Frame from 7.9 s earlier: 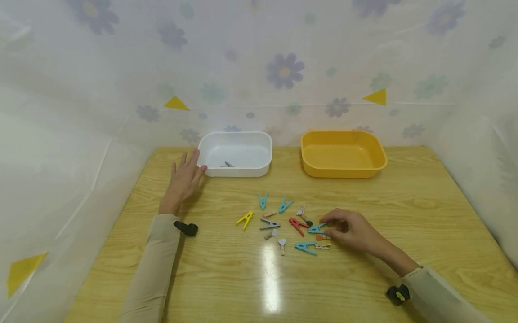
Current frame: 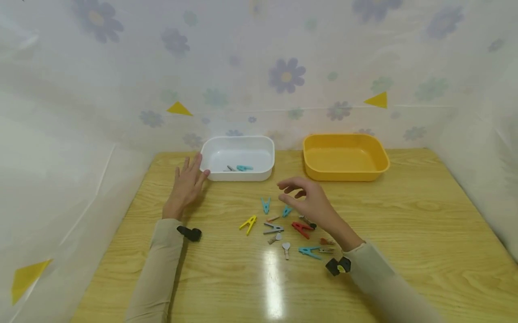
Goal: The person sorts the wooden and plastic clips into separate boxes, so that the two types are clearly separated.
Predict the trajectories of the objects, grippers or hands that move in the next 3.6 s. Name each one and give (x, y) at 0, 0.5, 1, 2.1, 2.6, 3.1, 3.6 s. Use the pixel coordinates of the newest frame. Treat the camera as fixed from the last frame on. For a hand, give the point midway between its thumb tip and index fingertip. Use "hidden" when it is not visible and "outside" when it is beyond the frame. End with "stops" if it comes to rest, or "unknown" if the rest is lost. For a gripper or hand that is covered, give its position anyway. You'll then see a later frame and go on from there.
red plastic clip: (301, 229) (301, 229) (301, 227) (295, 220) (285, 204) (274, 185) (264, 166)
right hand: (281, 192) (297, 217) (305, 230) (301, 224) (292, 208) (280, 189) (270, 169)

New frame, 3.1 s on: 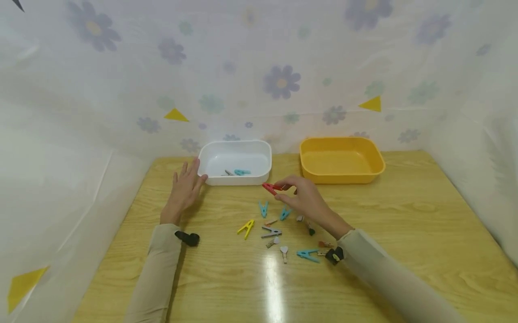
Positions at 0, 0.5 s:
red plastic clip: (271, 188) (261, 170)
right hand: (277, 192) (267, 173)

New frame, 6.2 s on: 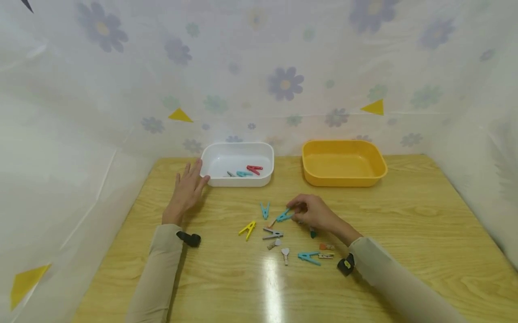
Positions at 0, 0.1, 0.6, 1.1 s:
blue plastic clip: (283, 216) (283, 216) (279, 204) (269, 190)
right hand: (292, 214) (293, 213) (289, 201) (278, 188)

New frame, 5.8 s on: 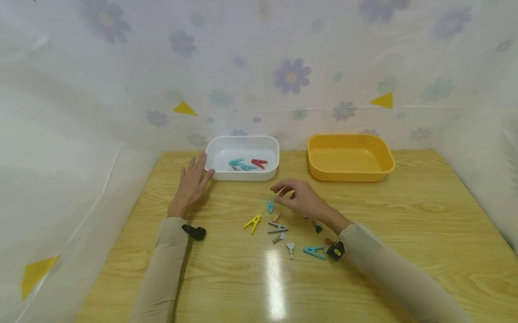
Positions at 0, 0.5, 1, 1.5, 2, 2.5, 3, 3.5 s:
gray plastic clip: (278, 228) (278, 228) (278, 228) (278, 229) (278, 225) (268, 209) (255, 186) (238, 169)
right hand: (275, 195) (283, 214) (285, 227) (286, 229) (285, 225) (276, 210) (261, 187) (246, 170)

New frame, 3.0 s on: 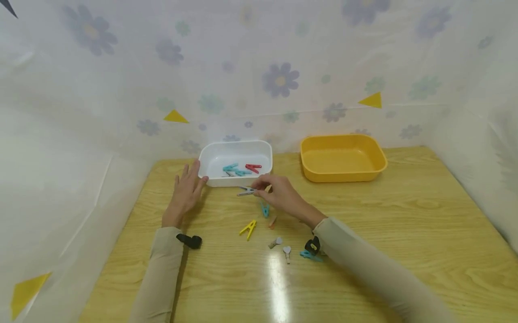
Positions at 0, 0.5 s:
gray plastic clip: (248, 190) (231, 174)
right hand: (254, 191) (239, 174)

